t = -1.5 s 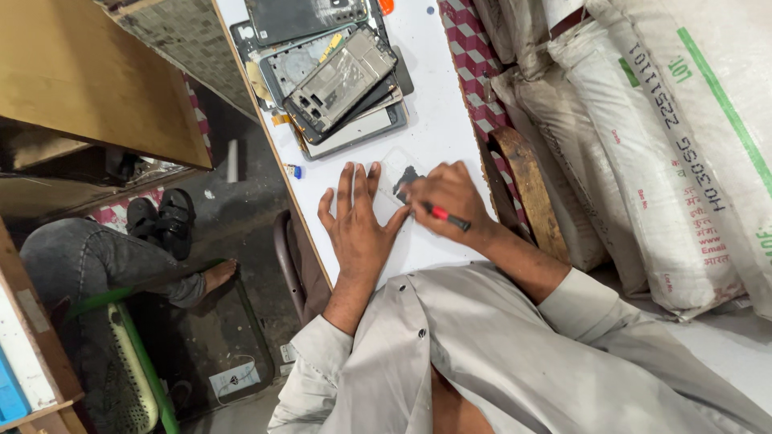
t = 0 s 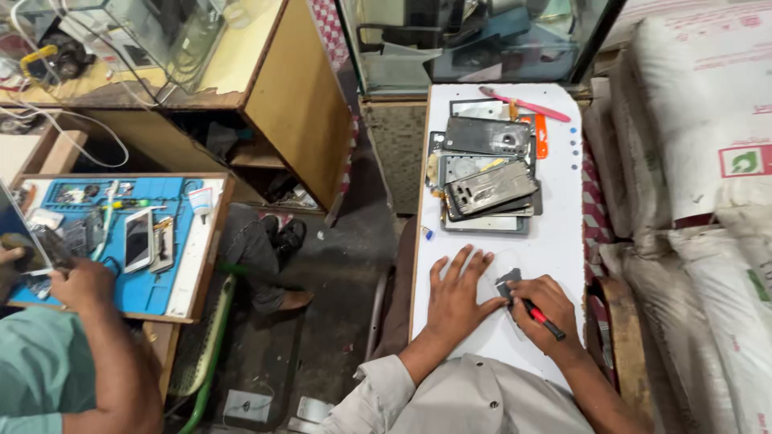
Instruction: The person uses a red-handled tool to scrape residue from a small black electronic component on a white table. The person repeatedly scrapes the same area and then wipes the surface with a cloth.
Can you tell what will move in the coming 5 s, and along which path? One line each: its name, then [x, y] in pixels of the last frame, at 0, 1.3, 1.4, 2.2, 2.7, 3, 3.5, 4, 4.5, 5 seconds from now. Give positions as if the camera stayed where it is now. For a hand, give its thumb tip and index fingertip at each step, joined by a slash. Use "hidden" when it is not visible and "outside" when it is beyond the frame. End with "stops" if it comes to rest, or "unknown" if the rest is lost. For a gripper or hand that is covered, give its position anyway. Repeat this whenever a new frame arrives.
red and black screwdriver: [538, 316] [527, 322] [532, 316] [533, 317] [531, 318] [526, 322] [524, 326] [527, 324] [529, 320] [533, 317]

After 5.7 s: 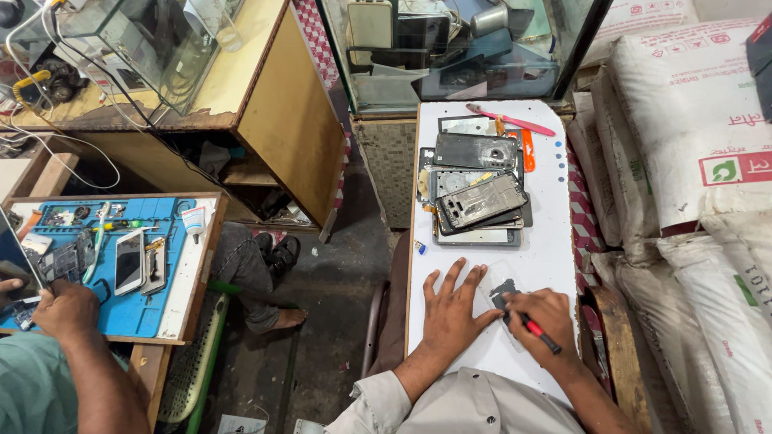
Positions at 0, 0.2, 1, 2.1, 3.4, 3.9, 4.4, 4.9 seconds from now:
red and black screwdriver: [533, 328] [526, 339] [535, 327] [526, 335] [515, 334] [510, 337] [514, 335] [515, 332]
right hand: [509, 319]/[508, 310] [506, 322]/[505, 313] [510, 317]/[509, 308] [504, 316]/[503, 298] [498, 313]/[500, 307] stops

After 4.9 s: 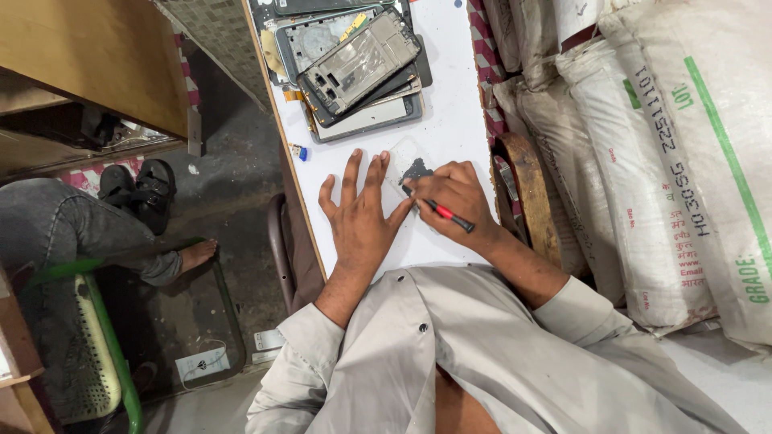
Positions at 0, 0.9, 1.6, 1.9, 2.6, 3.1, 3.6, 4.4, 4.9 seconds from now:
red and black screwdriver: [444, 212] [445, 208] [443, 211] [449, 204] [447, 213] [451, 210] [452, 205] [464, 199] [464, 198]
left hand: [412, 203]/[382, 156] [411, 201]/[383, 155] [410, 202]/[381, 155] [411, 201]/[380, 154] [412, 201]/[381, 154] [160, 385]/[139, 362] outside outside outside
right hand: [417, 202]/[416, 197] [418, 201]/[416, 194] [419, 200]/[416, 191] [422, 195]/[419, 183] [421, 200]/[415, 188] [428, 202]/[421, 191] [427, 207]/[426, 183] [432, 199]/[430, 182] [433, 196]/[430, 182]

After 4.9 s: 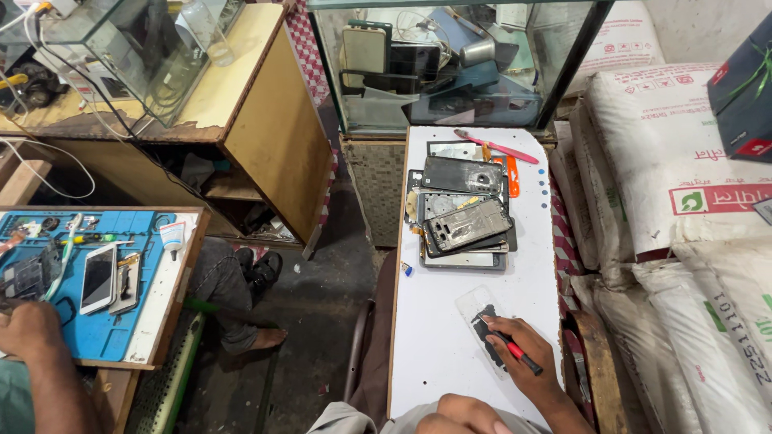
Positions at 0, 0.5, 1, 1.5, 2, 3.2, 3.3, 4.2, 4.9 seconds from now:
left hand: outside [24, 294]/[50, 293] [357, 315]/[350, 305] [371, 302]/[367, 300] [386, 295]/[383, 288] [417, 264]/[413, 245] [412, 267]/[408, 251] [379, 238]/[376, 240] [459, 366]/[470, 340]
right hand: [489, 338]/[489, 325] [491, 339]/[491, 326] [489, 337]/[487, 324] [491, 333]/[489, 323] [489, 333]/[488, 321] [485, 334]/[486, 321] [485, 334]/[485, 321] [483, 332]/[483, 317] [504, 347]/[507, 316]

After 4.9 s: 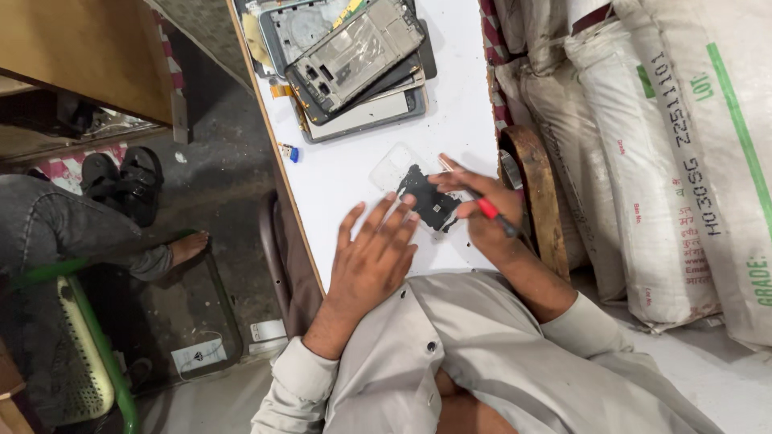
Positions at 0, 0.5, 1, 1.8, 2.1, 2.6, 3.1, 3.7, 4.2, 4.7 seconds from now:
red and black screwdriver: [487, 207] [454, 232] [530, 201] [686, 222] [678, 204] [716, 194] [631, 185] [502, 225] [500, 212] [584, 208]
clear phone back panel with black patch: [421, 193] [421, 193] [500, 149] [663, 156] [661, 135] [708, 106] [613, 124] [445, 181] [443, 188] [563, 170]
left hand: [412, 246]/[415, 214] [330, 235]/[333, 225] [356, 255]/[355, 238] [582, 144]/[597, 89] [547, 166]/[493, 98] [540, 160]/[548, 132] [386, 210]/[387, 211] [408, 167]/[418, 145] [407, 155]/[424, 144] [441, 199]/[445, 188]
right hand: [457, 211]/[453, 168] [427, 256]/[435, 211] [490, 191]/[499, 172] [659, 192]/[691, 175] [646, 180]/[680, 167] [676, 166]/[708, 157] [593, 172]/[615, 148] [459, 228]/[471, 195] [468, 213]/[465, 189] [570, 191]/[576, 189]

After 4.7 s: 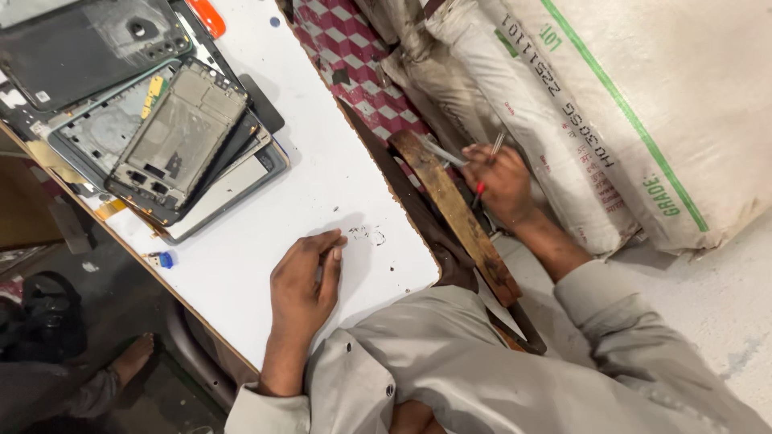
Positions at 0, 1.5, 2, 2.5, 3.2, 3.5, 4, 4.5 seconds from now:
red and black screwdriver: [482, 183] [496, 183] [417, 308] [489, 147] [332, 383] [303, 327] [302, 285] [309, 282]
clear phone back panel with black patch: [449, 157] [466, 152] [329, 309] [270, 293] [296, 249] stops
left hand: [335, 247]/[334, 235] [342, 246]/[343, 237] [324, 294]/[330, 273] [266, 281]/[215, 273] [369, 366]/[340, 308] [296, 325]/[305, 289] [287, 278]/[287, 258] [295, 281]/[297, 257]
right hand: [464, 172]/[468, 168] [481, 170]/[485, 173] [390, 326]/[385, 296] [484, 142]/[473, 115] [336, 340]/[335, 335] [412, 257]/[395, 234] [403, 177]/[375, 164] [306, 88]/[309, 99]

